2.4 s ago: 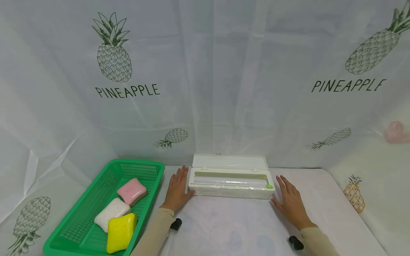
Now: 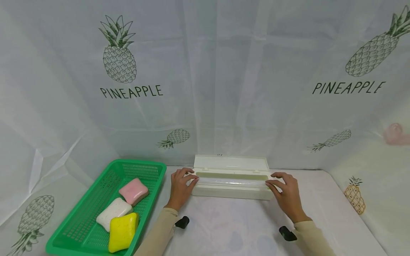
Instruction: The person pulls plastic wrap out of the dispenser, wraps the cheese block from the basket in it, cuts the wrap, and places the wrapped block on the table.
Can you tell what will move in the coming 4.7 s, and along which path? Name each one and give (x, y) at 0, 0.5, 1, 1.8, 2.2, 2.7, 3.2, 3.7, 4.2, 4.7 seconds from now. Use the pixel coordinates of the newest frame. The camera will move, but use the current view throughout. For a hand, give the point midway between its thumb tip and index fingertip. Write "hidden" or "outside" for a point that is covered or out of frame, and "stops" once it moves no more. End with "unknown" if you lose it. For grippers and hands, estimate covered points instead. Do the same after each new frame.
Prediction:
clear plastic wrap sheet: (232, 182) (233, 181) (233, 179) (234, 177) (234, 175) (234, 173) (235, 170) (235, 167) (235, 164) (235, 161)
left hand: (199, 181) (199, 179) (198, 177) (197, 172) (197, 169) (196, 164) (196, 159) (194, 154) (194, 148) (193, 142)
right hand: (270, 187) (273, 186) (276, 183) (278, 177) (280, 174) (281, 168) (283, 163) (284, 155) (286, 149) (287, 143)

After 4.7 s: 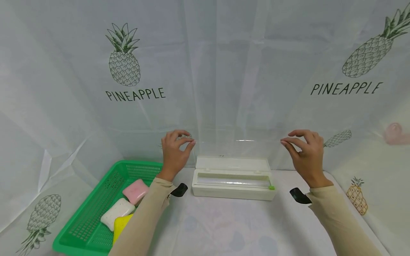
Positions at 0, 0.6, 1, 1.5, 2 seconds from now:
clear plastic wrap sheet: (236, 161) (236, 156) (235, 154) (235, 152) (236, 149)
left hand: (194, 143) (193, 135) (193, 131) (191, 126) (191, 122)
right hand: (286, 143) (287, 135) (288, 129) (289, 123) (292, 118)

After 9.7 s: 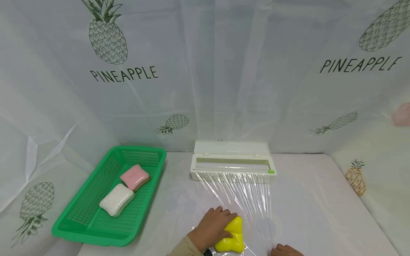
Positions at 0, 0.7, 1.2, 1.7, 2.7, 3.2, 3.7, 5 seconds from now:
clear plastic wrap sheet: (234, 215) (234, 217) (234, 217) (234, 214) (232, 205) (232, 203) (232, 199) (232, 192)
yellow cheese block: (231, 235) (230, 231) (230, 231) (230, 231) (228, 226) (229, 222) (229, 215) (229, 199)
left hand: (237, 231) outside (198, 252) unknown
right hand: outside outside outside (276, 244) (236, 239) (238, 228) (234, 224) (235, 201)

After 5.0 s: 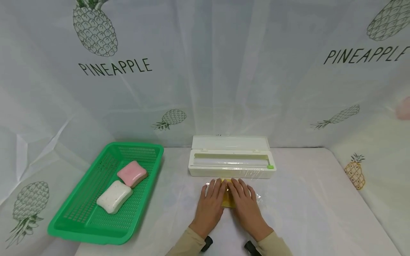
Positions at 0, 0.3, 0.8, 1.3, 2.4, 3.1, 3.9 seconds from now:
yellow cheese block: (227, 194) (226, 190) (227, 187) stops
left hand: (225, 198) (224, 196) (225, 192) (230, 194) (259, 172) (271, 167) (272, 165)
right hand: (234, 196) (233, 193) (233, 191) (243, 184) (275, 170) (273, 168) (269, 167)

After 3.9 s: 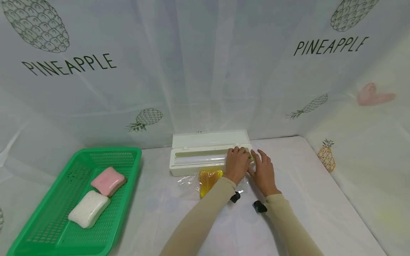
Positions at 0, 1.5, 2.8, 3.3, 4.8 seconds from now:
green slide cutter: (250, 159) (243, 161) (213, 162) (201, 164) hidden
left hand: (253, 158) (246, 161) (216, 165) (204, 165) unknown

